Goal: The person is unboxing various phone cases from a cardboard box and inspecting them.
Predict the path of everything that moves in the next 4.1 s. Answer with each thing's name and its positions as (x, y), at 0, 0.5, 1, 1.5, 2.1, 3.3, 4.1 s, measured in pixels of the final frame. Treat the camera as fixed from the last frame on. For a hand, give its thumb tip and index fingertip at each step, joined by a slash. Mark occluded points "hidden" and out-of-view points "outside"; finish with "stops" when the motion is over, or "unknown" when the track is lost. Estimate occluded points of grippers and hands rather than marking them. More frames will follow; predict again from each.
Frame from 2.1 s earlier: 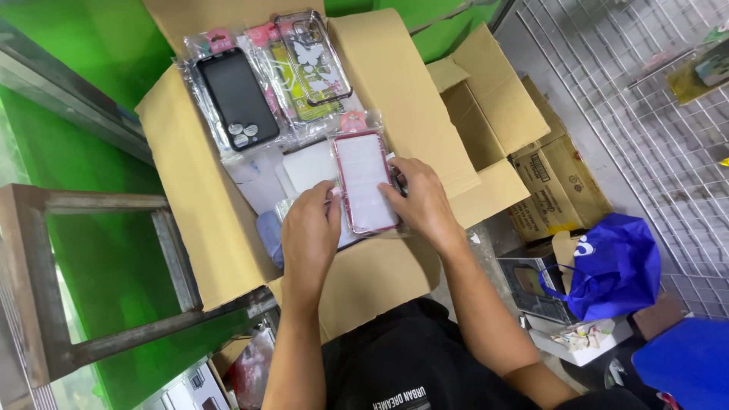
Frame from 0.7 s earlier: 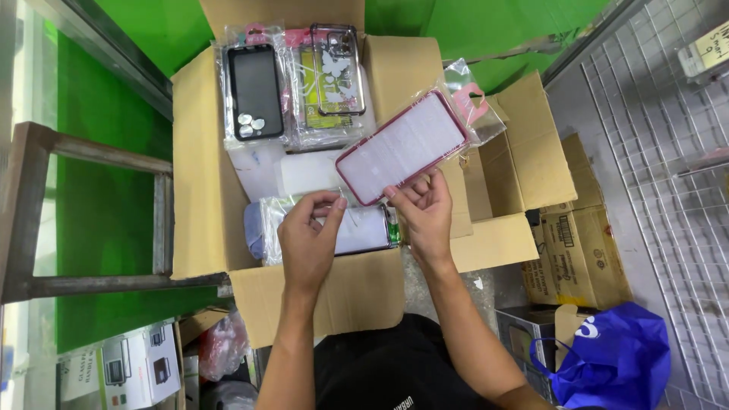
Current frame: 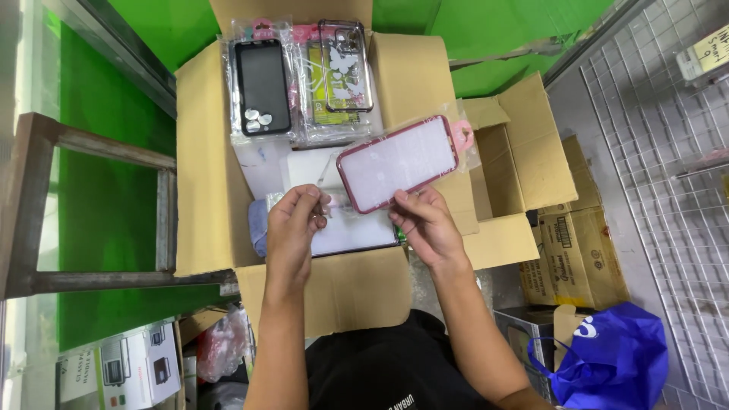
maroon phone case: (398, 163) (393, 163) (402, 177) (412, 187) (409, 196) (399, 187) (389, 176)
clear plastic sleeve with pink tab: (399, 161) (399, 163) (412, 178) (421, 189) (420, 197) (401, 189) (393, 176)
white foam insert sheet: (398, 163) (393, 163) (402, 177) (412, 187) (409, 196) (399, 187) (389, 176)
left hand: (312, 191)/(321, 193) (310, 195)/(301, 184) (329, 201)/(327, 195) (339, 217)/(335, 206) (335, 215)/(336, 207) (324, 221)/(324, 212) (321, 207)/(320, 196)
right hand: (404, 194)/(401, 190) (375, 196)/(380, 186) (376, 206)/(386, 192) (389, 219)/(395, 206) (391, 229)/(396, 216) (385, 220)/(384, 215) (380, 210)/(379, 203)

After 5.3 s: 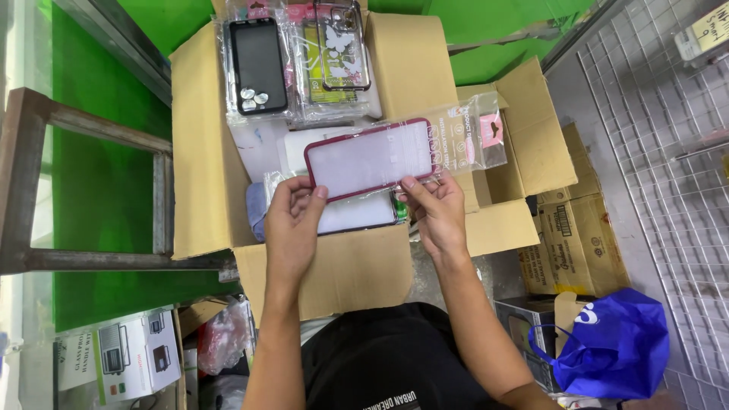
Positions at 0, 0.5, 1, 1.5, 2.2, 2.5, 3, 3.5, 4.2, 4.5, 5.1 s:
maroon phone case: (370, 159) (338, 163) (290, 167) (248, 160) (321, 166) (326, 165) (329, 149) (337, 153) (342, 148) (356, 143) (374, 129)
clear plastic sleeve with pink tab: (424, 145) (454, 133) (452, 124) (352, 164) (350, 144) stops
white foam insert sheet: (370, 159) (338, 163) (290, 167) (248, 160) (321, 166) (326, 165) (328, 149) (335, 153) (337, 146) (322, 147) (246, 141)
left hand: (323, 191)/(316, 183) (289, 194)/(279, 180) (231, 190)/(226, 176) (176, 182)/(179, 172) (253, 153)/(250, 148) (275, 159)/(257, 141) (353, 199)/(344, 177) (360, 201)/(347, 174) (355, 196)/(347, 180) (311, 184)/(302, 174) (218, 184)/(206, 176)
right hand: (409, 179)/(415, 163) (428, 171)/(432, 155) (437, 160)/(439, 146) (378, 185)/(381, 177) (393, 172)/(376, 168) (377, 192)/(371, 182) (372, 186)/(367, 174) (374, 188)/(370, 175) (376, 186)/(375, 171) (387, 179)/(385, 165) (412, 166)/(410, 154)

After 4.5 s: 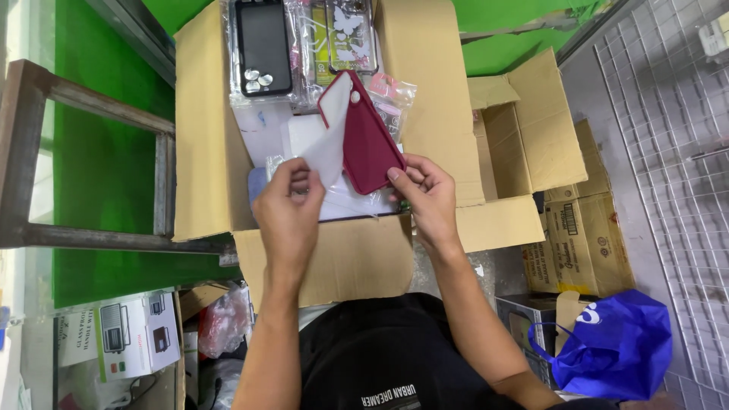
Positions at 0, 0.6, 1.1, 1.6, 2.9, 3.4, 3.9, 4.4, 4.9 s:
maroon phone case: (363, 133) (382, 120) (383, 113) (381, 112) (302, 153) (316, 163) (318, 161) (324, 159) (324, 159)
clear plastic sleeve with pink tab: (372, 139) (372, 139) (372, 139) (372, 139) (372, 130) (408, 125) (415, 121) (376, 100) (362, 112)
white foam insert sheet: (328, 137) (252, 127) (292, 133) (306, 129) (319, 131) stops
left hand: (316, 174)/(307, 163) (223, 170)/(211, 162) (238, 136)/(230, 123) (281, 132)/(277, 128) (284, 178)/(281, 181) (294, 180)/(282, 174) (316, 179)/(316, 175) (327, 179)/(329, 176) (323, 190)/(318, 175)
right hand: (393, 172)/(392, 157) (419, 159)/(418, 147) (418, 151)/(415, 140) (417, 152)/(414, 140) (392, 180)/(400, 176) (419, 167)/(422, 165) (425, 157)/(422, 155) (409, 171)/(399, 167) (395, 188)/(391, 187)

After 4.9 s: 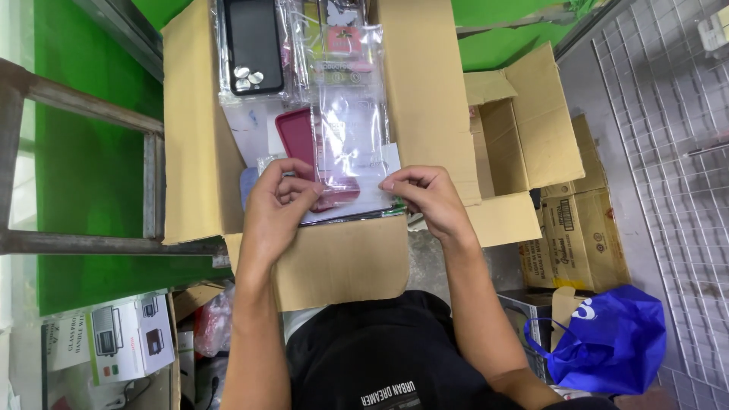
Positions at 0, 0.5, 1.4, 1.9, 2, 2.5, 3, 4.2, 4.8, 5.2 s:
maroon phone case: (317, 158) (317, 158) (317, 158) (317, 158) (317, 158) (317, 158) (317, 158) (330, 152) (357, 147) (364, 144)
clear plastic sleeve with pink tab: (349, 112) (348, 124) (352, 130) (352, 133) (353, 133) (366, 128) (357, 137) (367, 139) (363, 144) (369, 146)
left hand: (315, 188)/(310, 173) (321, 188)/(317, 184) (324, 191)/(310, 164) (336, 193)/(313, 166) (342, 197)/(315, 163) (337, 201)/(306, 158) (321, 194)/(293, 160) (321, 205)/(315, 194) (363, 209)/(359, 198) (355, 206)/(329, 169)
right hand: (389, 186)/(385, 185) (391, 182)/(383, 186) (377, 188)/(376, 183) (367, 203)/(380, 202) (362, 204)/(370, 198) (367, 203)/(369, 200) (386, 187)/(386, 183) (398, 183)/(391, 174) (398, 183)/(383, 179) (396, 186)/(386, 184)

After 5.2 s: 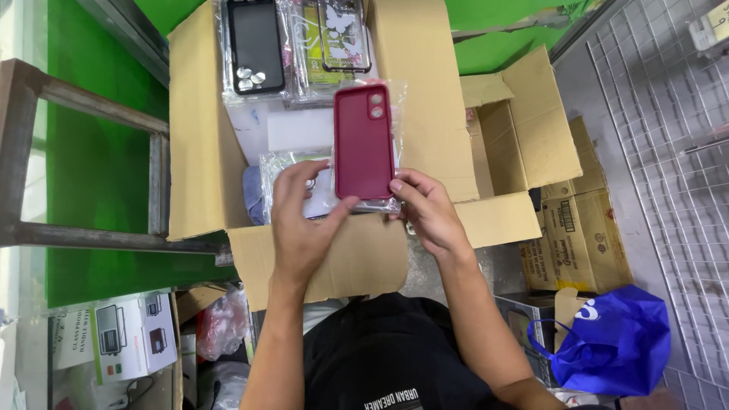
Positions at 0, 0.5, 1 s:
maroon phone case: (363, 142) (349, 132) (342, 131)
clear plastic sleeve with pink tab: (368, 145) (347, 137) (342, 131)
left hand: (355, 202)/(328, 166) (331, 191)/(326, 165) (322, 179)/(314, 153)
right hand: (395, 183)/(385, 182) (376, 187)/(368, 177) (372, 180)/(369, 154)

